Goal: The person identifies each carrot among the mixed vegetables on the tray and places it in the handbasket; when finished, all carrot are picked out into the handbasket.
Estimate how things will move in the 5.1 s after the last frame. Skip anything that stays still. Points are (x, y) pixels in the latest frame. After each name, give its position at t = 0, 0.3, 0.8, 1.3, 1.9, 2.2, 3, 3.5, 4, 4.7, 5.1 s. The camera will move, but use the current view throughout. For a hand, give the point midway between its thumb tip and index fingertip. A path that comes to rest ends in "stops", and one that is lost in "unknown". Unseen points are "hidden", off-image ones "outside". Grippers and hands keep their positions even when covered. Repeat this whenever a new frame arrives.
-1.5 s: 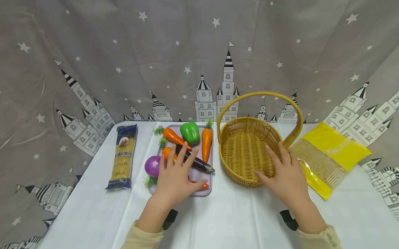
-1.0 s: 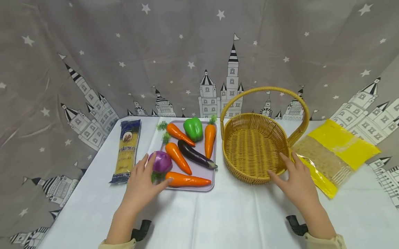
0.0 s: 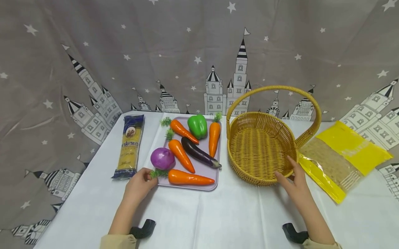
orange carrot: (188, 178) (188, 178) (188, 178) (188, 178) (188, 178) (186, 180) (183, 183) (183, 183) (206, 164) (257, 147) (250, 149)
right hand: (275, 163) (274, 164) (274, 165) (251, 158) (188, 180) (183, 184) (180, 193) (183, 192) (206, 180) (248, 158) (239, 157)

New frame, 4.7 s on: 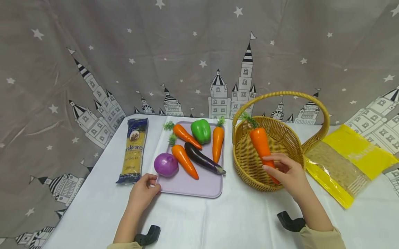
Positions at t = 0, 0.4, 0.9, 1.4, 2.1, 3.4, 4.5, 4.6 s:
orange carrot: (264, 151) (256, 153) (243, 155) (244, 156) (247, 156) stops
right hand: (256, 162) (246, 161) (233, 162) (234, 163) (229, 157) (175, 171) (177, 174) (178, 173)

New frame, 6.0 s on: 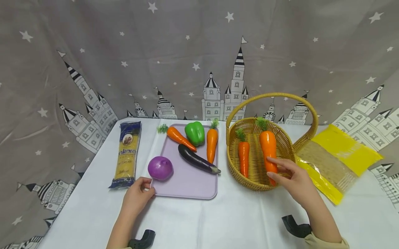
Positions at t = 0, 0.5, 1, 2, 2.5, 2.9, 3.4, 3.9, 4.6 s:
orange carrot: (270, 154) (260, 153) (254, 157) (252, 159) (249, 162) stops
right hand: (259, 165) (250, 162) (243, 166) (245, 161) (218, 150) (198, 150) (197, 149) (195, 149) (194, 146)

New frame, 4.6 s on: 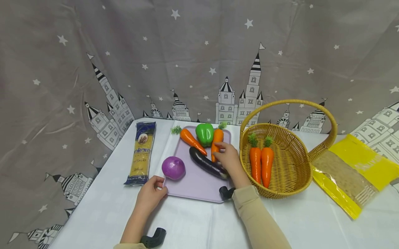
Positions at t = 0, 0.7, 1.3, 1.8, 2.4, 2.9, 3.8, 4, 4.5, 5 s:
orange carrot: (217, 144) (215, 143) (215, 142) (217, 134) (266, 136) (282, 155) (278, 165) (278, 165) (277, 167) (277, 169)
right hand: (207, 148) (202, 149) (202, 147) (206, 144) (251, 155) (268, 166) (264, 174) (264, 175) (262, 175) (256, 159)

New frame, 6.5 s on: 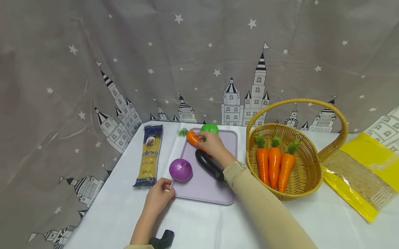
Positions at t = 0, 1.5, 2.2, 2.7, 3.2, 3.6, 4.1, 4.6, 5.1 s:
orange carrot: (196, 141) (195, 143) (197, 136) (215, 134) (257, 148) (288, 162) (301, 159) (298, 162) (296, 164)
right hand: (188, 139) (188, 150) (187, 141) (207, 145) (248, 167) (275, 173) (285, 169) (283, 170) (282, 171)

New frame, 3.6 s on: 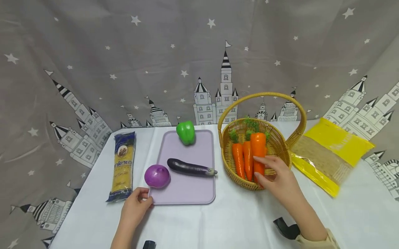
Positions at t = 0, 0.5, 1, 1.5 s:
orange carrot: (259, 154) (271, 150) (269, 153) (268, 155)
right hand: (247, 166) (257, 161) stops

